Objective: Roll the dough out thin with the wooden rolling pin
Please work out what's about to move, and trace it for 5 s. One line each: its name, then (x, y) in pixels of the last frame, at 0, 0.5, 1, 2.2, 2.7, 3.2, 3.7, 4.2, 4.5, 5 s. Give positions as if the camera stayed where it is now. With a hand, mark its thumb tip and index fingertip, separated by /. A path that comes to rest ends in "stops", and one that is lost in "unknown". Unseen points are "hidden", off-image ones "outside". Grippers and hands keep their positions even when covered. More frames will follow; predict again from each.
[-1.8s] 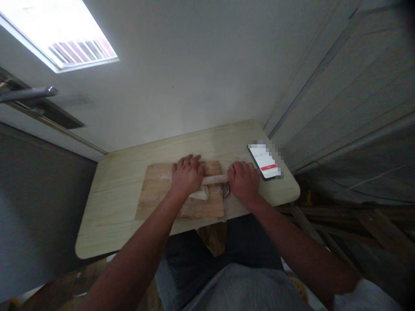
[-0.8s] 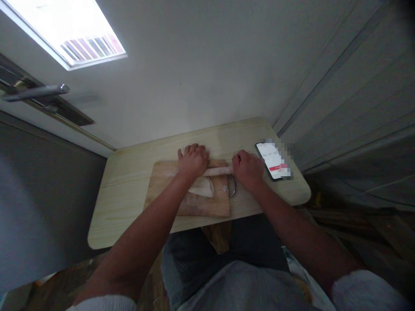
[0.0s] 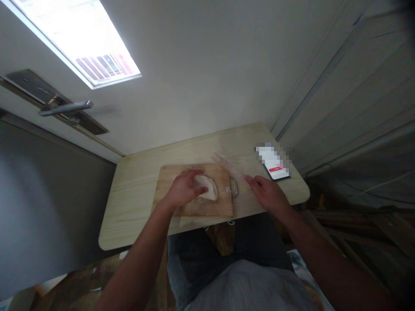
wooden rolling pin: (237, 172) (219, 183) (203, 181) (212, 179) (213, 173) (214, 171) (215, 176) (214, 180) (215, 181) (215, 183)
flat piece of pale dough: (206, 187) (197, 188) (200, 192) stops
left hand: (205, 189)/(204, 174) (190, 182)/(189, 186) (174, 169)/(175, 167) (199, 163)/(200, 157) (200, 158)/(200, 151) (202, 155)/(200, 148) (201, 161)/(202, 152) (201, 167)/(202, 157) (201, 168)/(201, 159) (201, 172)/(202, 162)
right hand: (246, 178)/(254, 192) (234, 191)/(241, 204) (219, 187)/(228, 190) (223, 169)/(231, 174) (224, 161)/(231, 165) (226, 159)/(232, 162) (229, 168)/(233, 170) (228, 177)/(232, 180) (228, 185)/(230, 177) (228, 195)/(232, 178)

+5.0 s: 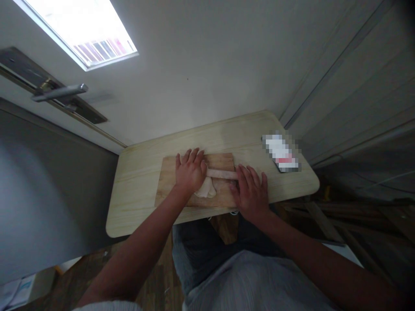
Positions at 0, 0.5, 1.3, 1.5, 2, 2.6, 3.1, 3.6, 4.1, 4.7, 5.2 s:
wooden rolling pin: (219, 174) (220, 177) (219, 183) (220, 184) (220, 181) (236, 176) (228, 184) (225, 188) (229, 184) (230, 177) (230, 180)
flat piece of pale dough: (204, 183) (204, 183) (204, 183) (204, 183) (204, 183) (202, 181) (206, 187) (212, 196) stops
left hand: (204, 162)/(205, 152) (204, 166)/(204, 154) (203, 177)/(200, 161) (203, 180)/(200, 163) (202, 186)/(202, 176) (203, 169)/(204, 166) (197, 194)/(189, 187) (198, 173)/(199, 170) (218, 164)/(219, 159) (219, 156)/(217, 154) (219, 159)/(217, 156)
right hand: (233, 186)/(236, 168) (233, 193)/(235, 174) (229, 208)/(237, 185) (230, 211)/(237, 187) (232, 194)/(233, 180) (247, 193)/(246, 187) (239, 200)/(239, 193) (239, 198)/(237, 188) (243, 186)/(248, 185) (246, 168)/(251, 175) (249, 176)/(253, 183)

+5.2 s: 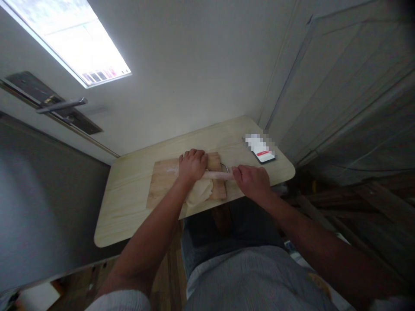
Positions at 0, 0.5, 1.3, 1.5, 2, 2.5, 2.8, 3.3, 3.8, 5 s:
wooden rolling pin: (218, 175) (219, 183) (215, 183) (213, 178) (211, 176) (211, 170) (210, 171) (208, 171) (206, 170) (202, 167)
left hand: (206, 156)/(205, 156) (206, 165)/(203, 156) (200, 176)/(196, 166) (197, 173)/(194, 162) (197, 172)/(199, 166) (198, 166)/(193, 161) (199, 165)/(195, 163) (196, 161)/(195, 163) (193, 156)/(192, 161) (191, 148)/(188, 153)
right hand: (233, 168)/(239, 176) (234, 186)/(236, 187) (229, 184)/(234, 181) (226, 173)/(233, 174) (220, 161)/(227, 166) (218, 156)/(221, 159) (218, 155)/(220, 160) (216, 155)/(218, 153) (214, 153)/(215, 147) (212, 149)/(216, 149)

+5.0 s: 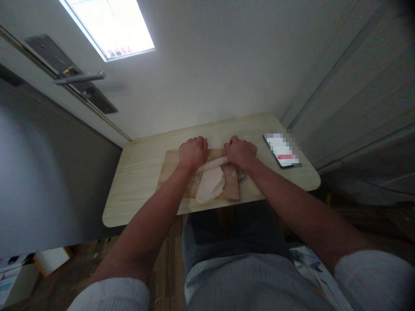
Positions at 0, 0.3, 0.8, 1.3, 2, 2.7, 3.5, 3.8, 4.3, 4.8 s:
wooden rolling pin: (215, 162) (217, 164) (227, 166) (227, 171) (222, 168) (222, 168) (223, 173) (224, 174) (226, 177) (228, 185)
flat piece of pale dough: (210, 185) (210, 185) (213, 180) (209, 175) (217, 173) stops
left hand: (207, 141)/(202, 146) (209, 143)/(204, 148) (219, 189)/(208, 170) (198, 185)/(205, 174) (210, 145)/(208, 145) (214, 151)/(210, 147) (213, 159)/(211, 153) (213, 161)/(210, 154) (214, 165)/(211, 156) (218, 179)/(212, 165)
right hand: (228, 144)/(232, 145) (231, 147)/(235, 147) (243, 164)/(250, 173) (243, 172)/(249, 181) (229, 162)/(238, 168) (232, 155)/(239, 161) (236, 164)/(242, 166) (237, 167)/(239, 160) (238, 173)/(240, 161) (240, 188)/(243, 179)

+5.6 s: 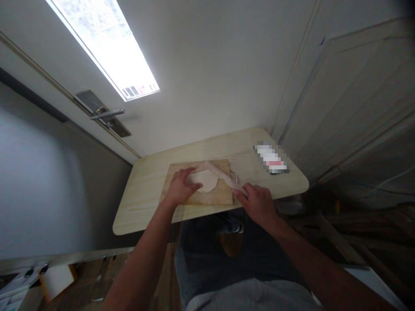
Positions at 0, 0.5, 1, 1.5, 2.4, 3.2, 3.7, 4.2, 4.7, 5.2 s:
wooden rolling pin: (228, 180) (223, 184) (222, 180) (222, 181) (223, 186) (226, 192) (228, 197) (228, 190) stops
left hand: (200, 184)/(195, 170) (194, 180)/(195, 179) (212, 162)/(209, 157) (212, 161)/(210, 163) (214, 169)/(211, 162) (216, 178)/(215, 168) (217, 185)/(215, 174) (197, 191)/(192, 181) (207, 203)/(205, 195) (209, 202)/(209, 196)
right hand: (235, 191)/(244, 195) (233, 194)/(243, 198) (229, 177)/(237, 182) (235, 171)/(241, 180) (235, 179)/(242, 186) (239, 191)/(243, 192) (239, 202)/(243, 195) (243, 204)/(252, 208) (243, 205)/(253, 213) (242, 201)/(253, 210)

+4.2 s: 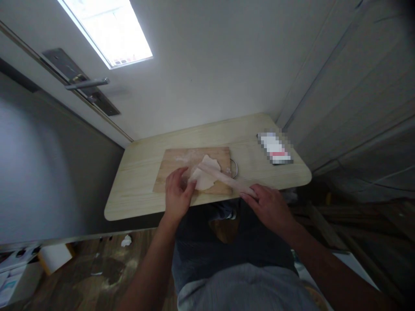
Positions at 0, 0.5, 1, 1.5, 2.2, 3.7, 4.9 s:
wooden rolling pin: (227, 180) (232, 180) (230, 179) (228, 175) (220, 161) (210, 166) (211, 161)
flat piece of pale dough: (205, 174) (207, 174) (205, 172) (196, 171) (197, 175) (201, 171) (201, 171)
left hand: (194, 179)/(189, 169) (204, 192)/(202, 183) (206, 191)/(206, 185) (201, 191)/(199, 186) (197, 183)/(191, 160) (192, 152)/(191, 152) (200, 146)/(197, 144)
right hand: (242, 195)/(250, 199) (242, 196)/(251, 203) (241, 192)/(252, 201) (240, 187)/(251, 197) (230, 175)/(238, 180) (223, 160)/(229, 159) (222, 153)/(224, 150)

